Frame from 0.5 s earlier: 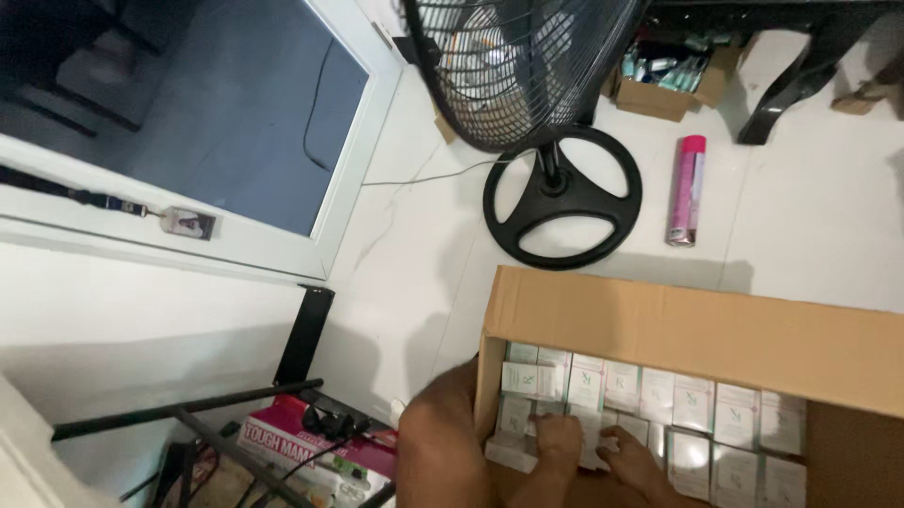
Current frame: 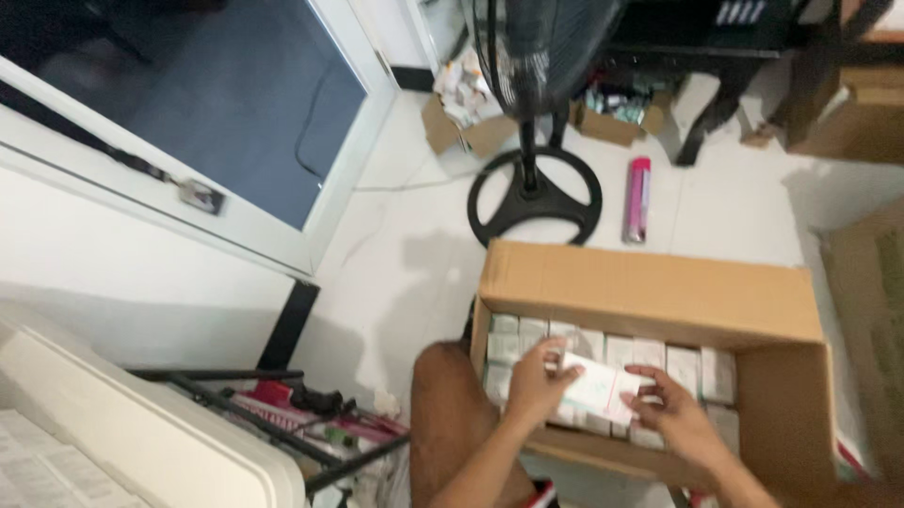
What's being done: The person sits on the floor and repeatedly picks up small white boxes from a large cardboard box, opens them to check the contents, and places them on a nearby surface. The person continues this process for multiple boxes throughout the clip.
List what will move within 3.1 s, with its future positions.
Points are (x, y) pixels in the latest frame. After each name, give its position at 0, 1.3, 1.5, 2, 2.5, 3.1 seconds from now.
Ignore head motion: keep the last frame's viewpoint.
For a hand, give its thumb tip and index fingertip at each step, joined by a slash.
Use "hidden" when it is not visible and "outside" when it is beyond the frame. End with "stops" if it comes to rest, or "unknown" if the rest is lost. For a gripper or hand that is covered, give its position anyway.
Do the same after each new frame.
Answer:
small white medicine box: (603, 388) (603, 383) (620, 394) (603, 384) (602, 384) (615, 405)
left hand: (582, 370)/(567, 348) (604, 402)/(599, 369) (617, 406)/(600, 362) (594, 384)/(580, 355) (593, 382)/(582, 351) (628, 447)/(611, 376)
right hand: (624, 397)/(625, 378) (628, 418)/(642, 359) (628, 415)/(639, 383) (655, 393)/(643, 374) (652, 406)/(650, 364) (649, 417)/(637, 383)

